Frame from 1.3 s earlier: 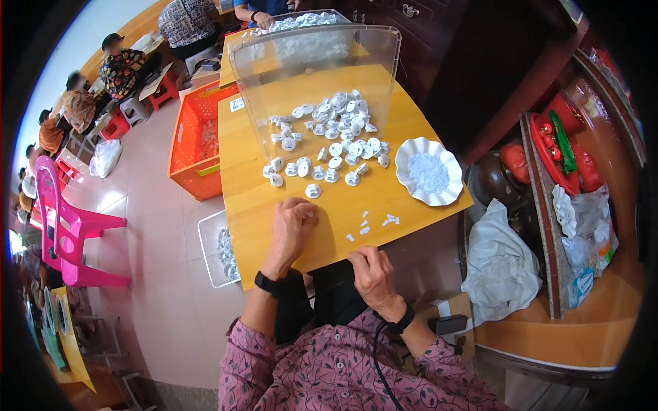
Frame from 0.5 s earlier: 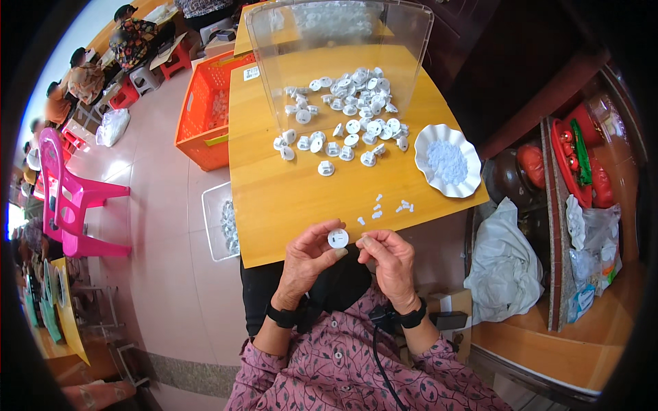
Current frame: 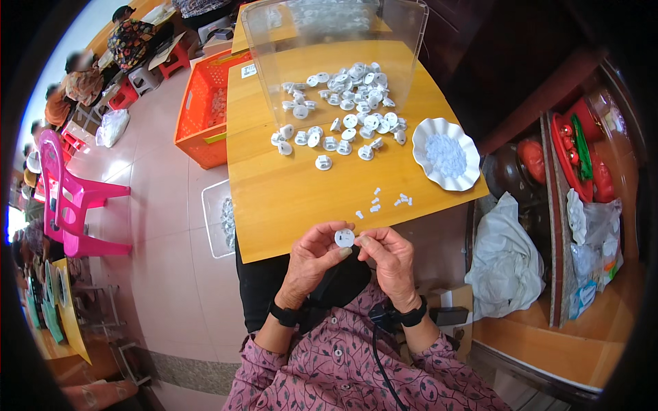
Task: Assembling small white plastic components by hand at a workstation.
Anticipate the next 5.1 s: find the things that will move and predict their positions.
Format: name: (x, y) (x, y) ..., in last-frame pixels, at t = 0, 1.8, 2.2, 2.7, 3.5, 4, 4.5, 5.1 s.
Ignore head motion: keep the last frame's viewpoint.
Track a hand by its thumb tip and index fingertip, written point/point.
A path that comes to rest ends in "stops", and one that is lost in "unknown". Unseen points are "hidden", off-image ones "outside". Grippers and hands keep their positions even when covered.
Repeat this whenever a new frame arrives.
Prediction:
round white plastic component: (344, 238) (349, 242) (351, 242) (353, 239) (349, 234) (334, 234) (330, 238) (296, 229)
left hand: (348, 253)/(344, 226) (350, 256)/(350, 228) (353, 255)/(354, 228) (353, 251)/(356, 224) (350, 247)/(353, 219) (337, 247)/(338, 219) (331, 250)/(333, 222) (296, 240)/(294, 213)
right hand: (364, 240)/(361, 236) (361, 246)/(360, 242) (362, 242)/(364, 240) (363, 238)/(365, 236) (359, 234)/(362, 230) (344, 234)/(346, 232) (339, 238)/(342, 237) (324, 237)/(326, 235)

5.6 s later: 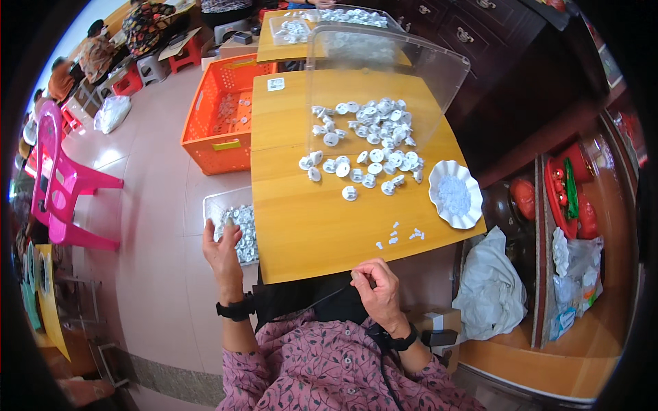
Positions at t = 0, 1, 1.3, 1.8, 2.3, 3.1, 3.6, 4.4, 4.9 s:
round white plastic component: (350, 193) (346, 213) (339, 226) stops
small white plastic pin: (379, 245) hidden hidden (375, 258) (371, 256) (385, 261) (380, 261) (364, 265) (364, 267)
left hand: (228, 222)/(215, 218) (345, 218)/(347, 208) (340, 229)/(338, 221) (348, 248)/(347, 240) (353, 253)/(352, 247) (367, 249)/(364, 247) (371, 262)/(370, 260) (353, 257)/(350, 255) (341, 232)/(338, 223)
right hand: (356, 273)/(358, 271) (377, 266)/(377, 254) (378, 267)/(377, 260) (377, 259)/(375, 252) (374, 258)/(371, 251) (388, 260)/(389, 257) (383, 261)/(382, 258) (368, 267)/(370, 267) (365, 268)/(368, 269)

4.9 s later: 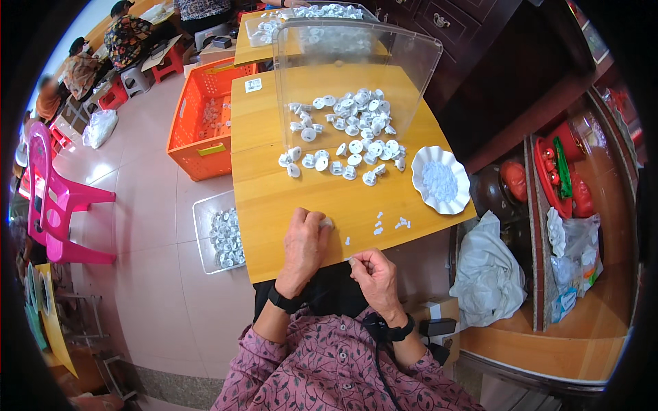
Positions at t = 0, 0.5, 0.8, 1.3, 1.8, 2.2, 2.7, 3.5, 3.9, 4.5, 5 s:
round white plastic component: (326, 223) (329, 232) (335, 241) (340, 246) (341, 248) (338, 248) (338, 250) (336, 250) (336, 251) (235, 226) hidden
left hand: (325, 227)/(322, 217) (325, 231)/(327, 225) (320, 239)/(334, 227) (327, 248)/(339, 234) (329, 249)/(341, 236) (326, 249)/(339, 237) (329, 251)/(341, 238) (328, 250)/(339, 239) (329, 251)/(339, 240) (227, 227)/(234, 222) (240, 200)/(244, 194)
right hand: (352, 261)/(356, 261) (351, 258)/(353, 258) (355, 255)/(358, 254) (354, 252)/(358, 248) (353, 253)/(358, 249) (352, 255)/(356, 251) (349, 256)/(353, 253) (348, 255)/(350, 253) (343, 255)/(347, 252) (353, 256)/(356, 255) (356, 250)/(358, 246)

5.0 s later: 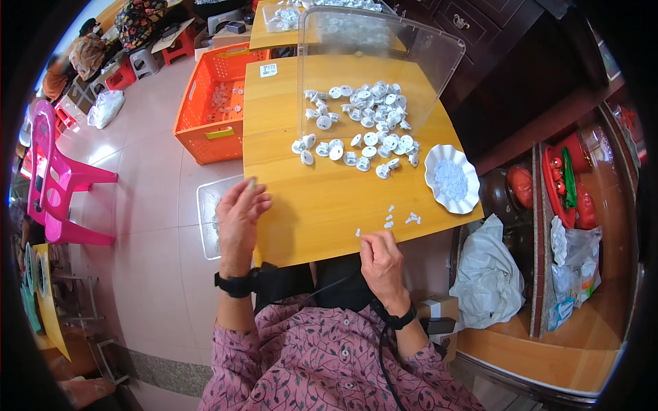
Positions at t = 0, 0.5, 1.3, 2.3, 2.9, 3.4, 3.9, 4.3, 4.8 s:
round white plastic component: (306, 157) (304, 157) (323, 206) (334, 228) (343, 238) (348, 243) stops
small white plastic pin: (358, 232) (357, 234) (359, 247) (365, 245) (365, 246) (359, 245) hidden hidden hidden
left hand: (250, 185)/(254, 180) (307, 160)/(293, 151) (323, 206)/(312, 208) (327, 232)/(329, 217) (339, 249)/(338, 225) (344, 254)/(345, 230) (344, 253)/(347, 233) (348, 254)/(349, 234) (344, 248)/(348, 232)
right hand: (365, 243)/(367, 239) (353, 257)/(358, 238) (362, 253)/(363, 250) (366, 247)/(364, 242) (366, 247)/(365, 242) (362, 247)/(362, 245) stops

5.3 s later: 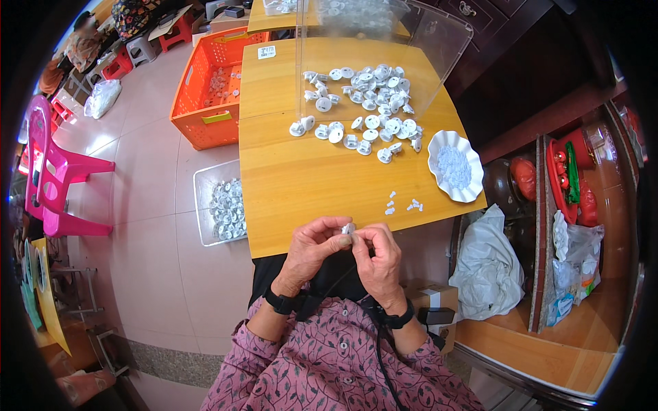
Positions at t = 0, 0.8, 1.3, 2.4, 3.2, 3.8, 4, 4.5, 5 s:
round white plastic component: (349, 230) (347, 232) (285, 214) hidden hidden hidden hidden hidden hidden
round white plastic component: (335, 135) (335, 135) (335, 135) (337, 134) (337, 193) (344, 220) (344, 222) (344, 225) (352, 230)
small white plastic pin: (390, 212) (390, 212) (390, 212) (380, 220) (379, 227) (378, 233) (374, 233) (368, 234) (363, 234)
left hand: (346, 237)/(348, 220) (337, 233)/(344, 218) (280, 217)/(282, 202) (336, 149)/(334, 134) (340, 199)/(340, 182) (348, 229)/(348, 208) (345, 231)/(347, 208) (341, 231)/(348, 211) (347, 233)/(349, 220)
right hand: (356, 236)/(360, 234) (355, 234)/(354, 234) (343, 234)/(346, 234) (384, 232)/(384, 225) (376, 239)/(377, 228) (376, 236)/(378, 230) (372, 234)/(373, 229) (369, 235)/(368, 230) (366, 237)/(364, 232)

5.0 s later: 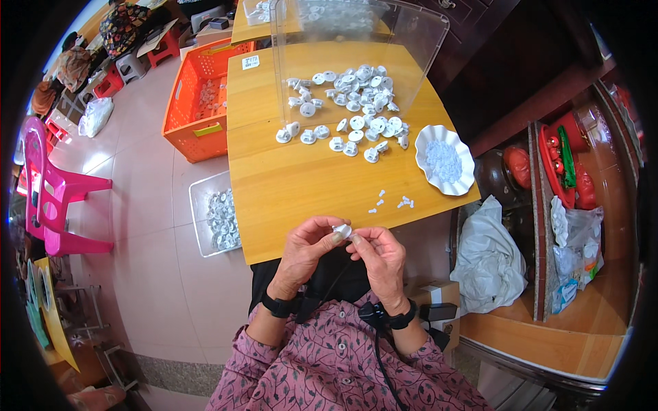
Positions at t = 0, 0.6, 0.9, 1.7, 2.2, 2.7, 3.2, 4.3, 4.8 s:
round white plastic component: (342, 231) (338, 232) (338, 232) (343, 236) (343, 236) (340, 239) (336, 238) (329, 238) hidden
left hand: (337, 234)/(340, 222) (325, 232)/(335, 215) (327, 232)/(337, 219) (339, 247)/(340, 226) (341, 249)/(339, 226) (341, 251)/(340, 229) (336, 249)/(337, 229) (330, 247)/(331, 231) (205, 206)/(204, 203)
right hand: (357, 237)/(355, 233) (353, 240)/(353, 235) (352, 239)/(354, 234) (352, 237)/(355, 233) (353, 238)/(358, 236) (350, 241)/(355, 238) (349, 241)/(354, 238) (347, 240)/(349, 238) (344, 247)/(347, 245)

